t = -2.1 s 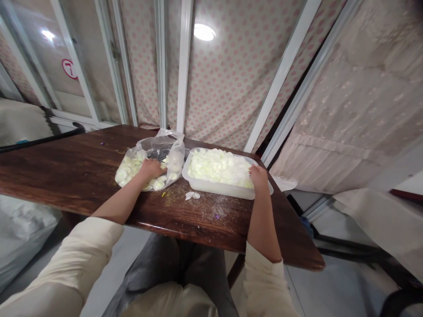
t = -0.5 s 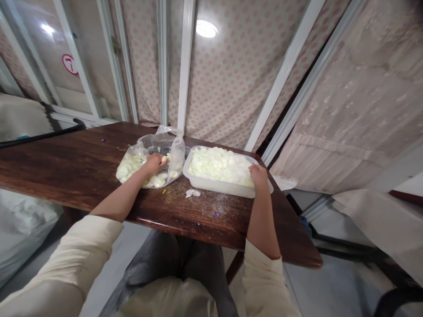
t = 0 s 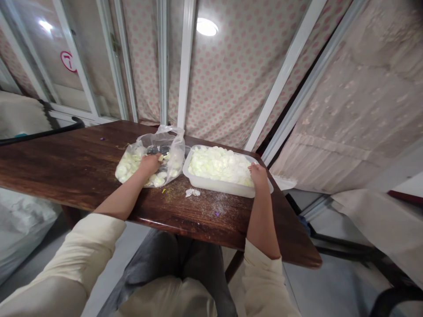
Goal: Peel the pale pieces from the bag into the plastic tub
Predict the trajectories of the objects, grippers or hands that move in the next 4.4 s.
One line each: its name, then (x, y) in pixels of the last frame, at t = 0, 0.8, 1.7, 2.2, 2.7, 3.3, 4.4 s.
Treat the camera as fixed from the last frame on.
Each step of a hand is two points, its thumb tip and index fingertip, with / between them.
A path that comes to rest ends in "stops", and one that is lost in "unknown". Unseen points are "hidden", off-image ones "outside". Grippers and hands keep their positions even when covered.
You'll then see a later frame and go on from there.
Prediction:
handful of pale yellow-white pieces: (161, 158) hidden (160, 152) (160, 153) (155, 151) (156, 142) (219, 157)
left hand: (163, 161)/(160, 159) (166, 165)/(165, 163) (164, 154)/(161, 149) (166, 155)/(161, 155) (160, 150)/(160, 158) (162, 139)/(165, 143) (223, 159)/(219, 162)
right hand: (253, 163)/(248, 169) (251, 164)/(247, 170) (251, 164)/(247, 169) (250, 164)/(246, 170) (250, 164)/(246, 170) (257, 159)/(256, 160) (223, 157)/(222, 163)

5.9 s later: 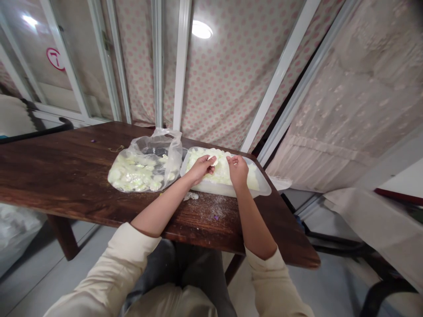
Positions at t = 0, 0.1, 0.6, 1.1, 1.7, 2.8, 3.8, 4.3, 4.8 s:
handful of pale yellow-white pieces: (212, 160) (214, 160) (217, 165) (218, 166) (219, 166) (218, 165) (217, 164) (216, 163) (218, 166)
right hand: (229, 156)/(231, 164) (227, 157)/(227, 162) (220, 161)/(223, 167) (221, 161)/(221, 168) (227, 159)/(225, 164) (223, 160)/(222, 166) (224, 160)/(225, 167) (222, 161)/(222, 166) (222, 161)/(222, 165)

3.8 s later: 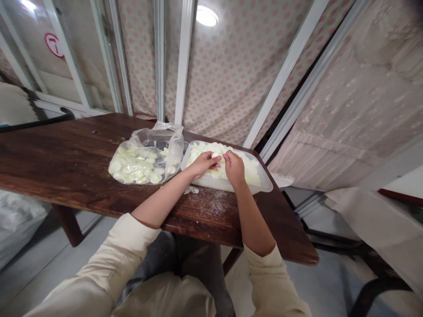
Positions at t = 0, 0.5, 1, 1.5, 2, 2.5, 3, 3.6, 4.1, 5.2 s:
right hand: (226, 154)/(227, 162) (223, 155)/(224, 161) (224, 155)/(223, 160) (233, 153)/(231, 159) (226, 155)/(226, 161) (224, 154)/(224, 159) (231, 153)/(230, 159) (228, 155)/(231, 155) (227, 155)/(229, 151) (231, 153)/(233, 151)

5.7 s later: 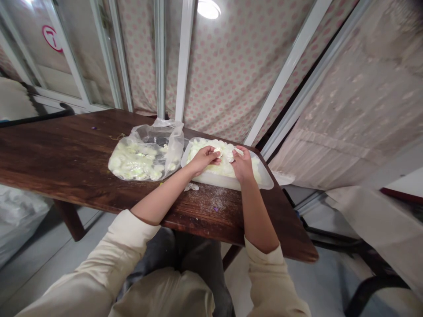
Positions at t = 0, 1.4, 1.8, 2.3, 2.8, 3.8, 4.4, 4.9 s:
left hand: (221, 153)/(217, 154) (222, 156)/(219, 156) (223, 156)/(219, 156) (226, 160)/(224, 158) (226, 161)/(226, 162) (221, 152)/(217, 155) (224, 157)/(223, 158) (225, 158)/(221, 161)
right hand: (234, 150)/(237, 149) (238, 150)/(238, 152) (237, 150)/(238, 153) (230, 150)/(230, 152) (226, 152)/(227, 153) (233, 149)/(234, 159) (225, 152)/(227, 158) (226, 152)/(227, 160)

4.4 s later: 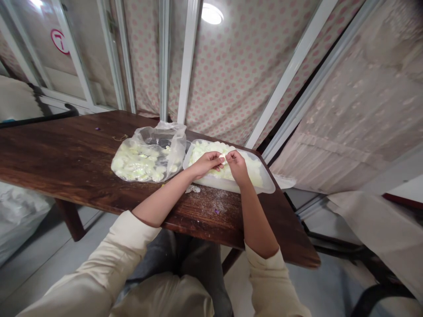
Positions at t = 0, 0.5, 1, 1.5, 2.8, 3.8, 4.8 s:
right hand: (227, 155)/(229, 160) (228, 155)/(229, 163) (234, 153)/(234, 161) (229, 154)/(231, 164) (238, 151)/(229, 153) (228, 156)/(234, 163) (230, 153)/(233, 163)

